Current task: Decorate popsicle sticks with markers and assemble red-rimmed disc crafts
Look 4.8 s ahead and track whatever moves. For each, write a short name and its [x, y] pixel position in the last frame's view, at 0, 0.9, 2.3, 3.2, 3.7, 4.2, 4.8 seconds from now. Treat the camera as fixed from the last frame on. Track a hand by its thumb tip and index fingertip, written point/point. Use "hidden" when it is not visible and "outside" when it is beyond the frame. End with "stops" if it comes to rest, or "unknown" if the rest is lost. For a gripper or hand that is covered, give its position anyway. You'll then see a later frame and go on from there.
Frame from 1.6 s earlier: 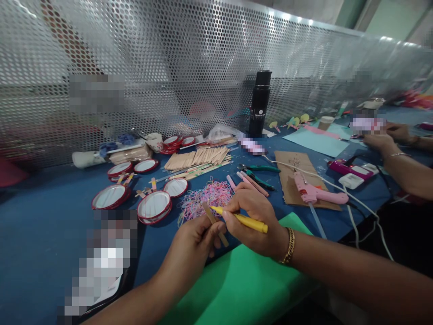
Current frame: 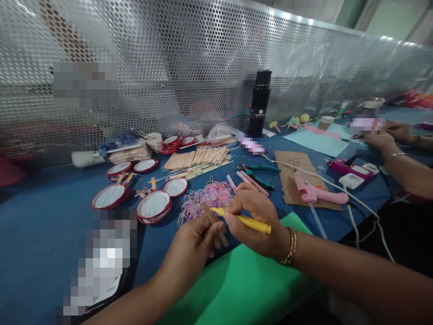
right hand: [227, 214]/[233, 221] [226, 213]/[228, 211] [232, 208]/[239, 218] [227, 215]/[233, 224] stops

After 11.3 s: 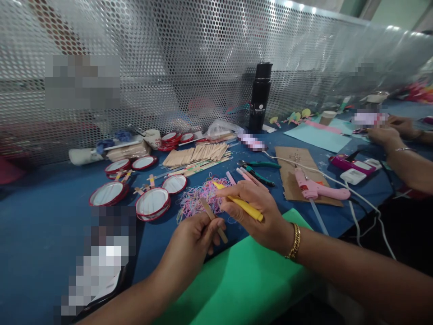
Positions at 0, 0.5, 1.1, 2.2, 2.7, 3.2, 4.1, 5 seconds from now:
yellow marker: [239, 201] [240, 211] [238, 219] [240, 215] [241, 216] [238, 221] [243, 213] [236, 217]
left hand: [224, 218]/[223, 234] [222, 219]/[217, 241] stops
right hand: [225, 207]/[217, 199] [230, 211]/[231, 213] [228, 215]/[235, 222] [230, 212]/[237, 220] [229, 212]/[238, 220] [228, 216]/[236, 222] [230, 211]/[238, 220] [227, 216]/[234, 222]

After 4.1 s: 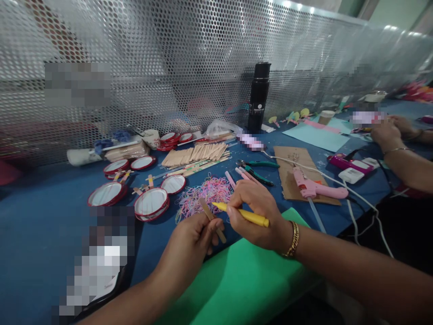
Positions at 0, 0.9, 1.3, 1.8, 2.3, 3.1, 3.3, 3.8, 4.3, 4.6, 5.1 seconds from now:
yellow marker: [241, 213] [235, 217] [235, 218] [236, 216] [235, 218] [242, 213] [235, 220] [237, 214] [239, 202] [240, 206] [239, 207]
right hand: [228, 210]/[237, 219] [225, 216]/[233, 221] [225, 216]/[233, 222] [225, 215]/[233, 221] [225, 216]/[234, 223] [228, 210]/[238, 218] [225, 217]/[235, 224] [227, 211]/[236, 219] [228, 202]/[225, 199] [228, 200]/[227, 209] [228, 204]/[228, 208]

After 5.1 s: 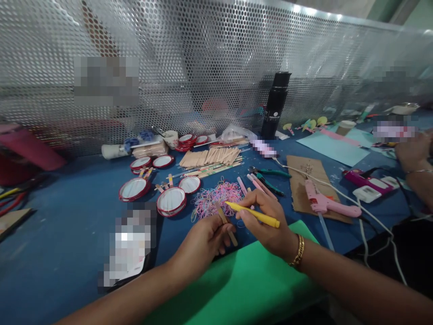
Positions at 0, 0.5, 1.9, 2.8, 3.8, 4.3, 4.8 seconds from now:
yellow marker: [252, 214] [247, 220] [242, 208] [246, 204] [254, 204] [254, 207] [249, 207]
wooden popsicle stick: [227, 227] [227, 226] [226, 227] [227, 218] [226, 209] [231, 215] [233, 218]
left hand: [234, 225]/[231, 241] [234, 223]/[229, 239] [232, 222]/[229, 236] [238, 221]/[229, 231] [238, 212]/[232, 217] [246, 217]/[231, 219] [248, 219]/[231, 223]
right hand: [242, 210]/[242, 213] [237, 216]/[239, 220] [233, 209]/[226, 201] [235, 211]/[230, 198] [244, 203]/[244, 204] [245, 201]/[251, 210] [241, 202]/[248, 209]

